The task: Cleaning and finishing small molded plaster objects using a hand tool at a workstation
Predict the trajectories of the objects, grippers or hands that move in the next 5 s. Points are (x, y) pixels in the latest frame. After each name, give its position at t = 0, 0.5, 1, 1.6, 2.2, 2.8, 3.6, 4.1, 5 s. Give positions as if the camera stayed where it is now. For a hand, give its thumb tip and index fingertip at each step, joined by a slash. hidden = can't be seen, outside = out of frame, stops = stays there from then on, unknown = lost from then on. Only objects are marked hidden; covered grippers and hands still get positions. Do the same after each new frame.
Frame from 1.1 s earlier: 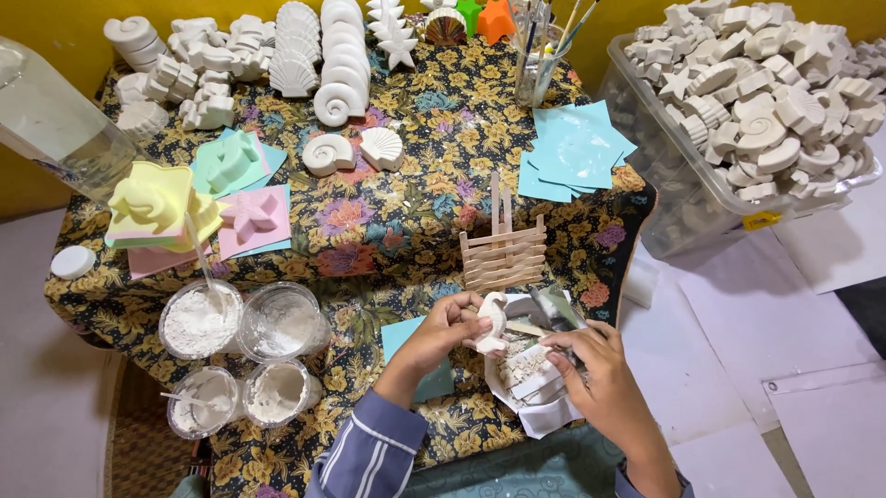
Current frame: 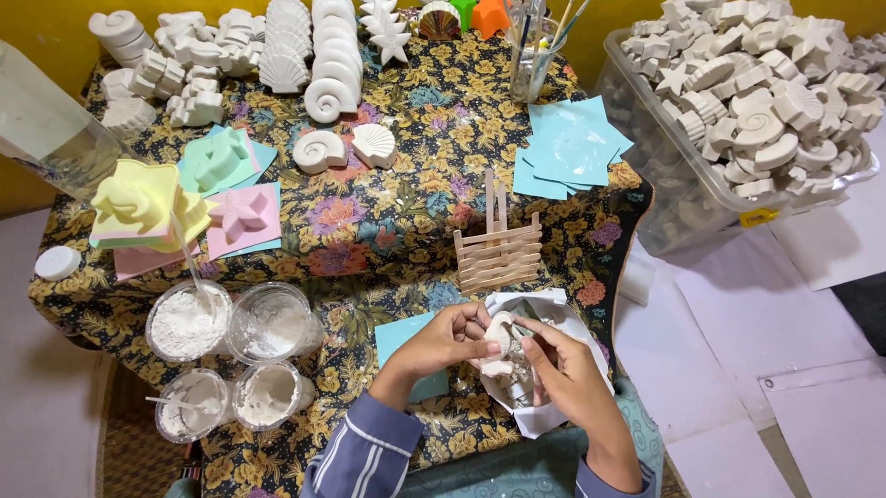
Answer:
white plaster seahorse: (497, 343) (501, 345) (496, 344) (491, 339) (499, 345) (519, 336) (503, 332) (501, 350) (509, 337)
left hand: (498, 350)/(491, 335) (500, 355)/(498, 338) (496, 350)/(488, 338) (486, 336)/(498, 322) (495, 349)/(511, 334) (489, 332)/(513, 315) (499, 352)/(503, 339) (497, 350)/(497, 351) (496, 341)/(506, 330)
right hand: (521, 344)/(512, 315) (520, 339)/(512, 325) (528, 337)/(514, 327) (516, 342)/(515, 319) (499, 385)/(507, 306) (533, 354)/(545, 327) (523, 362)/(521, 316) (508, 359)/(507, 329) (516, 362)/(516, 319)

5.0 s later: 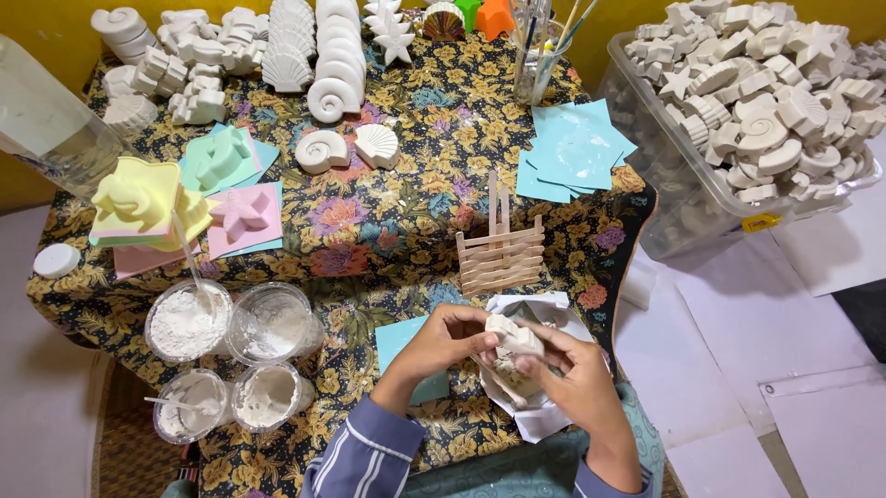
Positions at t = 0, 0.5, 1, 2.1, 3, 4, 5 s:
white plaster seahorse: (511, 339) (494, 324) (499, 340) (496, 341) (511, 354) stops
gray sandpaper piece: (526, 314) (526, 314) (526, 314) (565, 335) (554, 335) stops
left hand: (498, 343)/(509, 332) (488, 333)/(505, 299) (492, 344)/(507, 335) (484, 337)/(509, 311) (507, 356)/(522, 326) stops
right hand: (518, 365)/(518, 321) (527, 370)/(539, 330) (542, 378)/(503, 331) (546, 330)/(545, 319) (530, 333)/(548, 348) stops

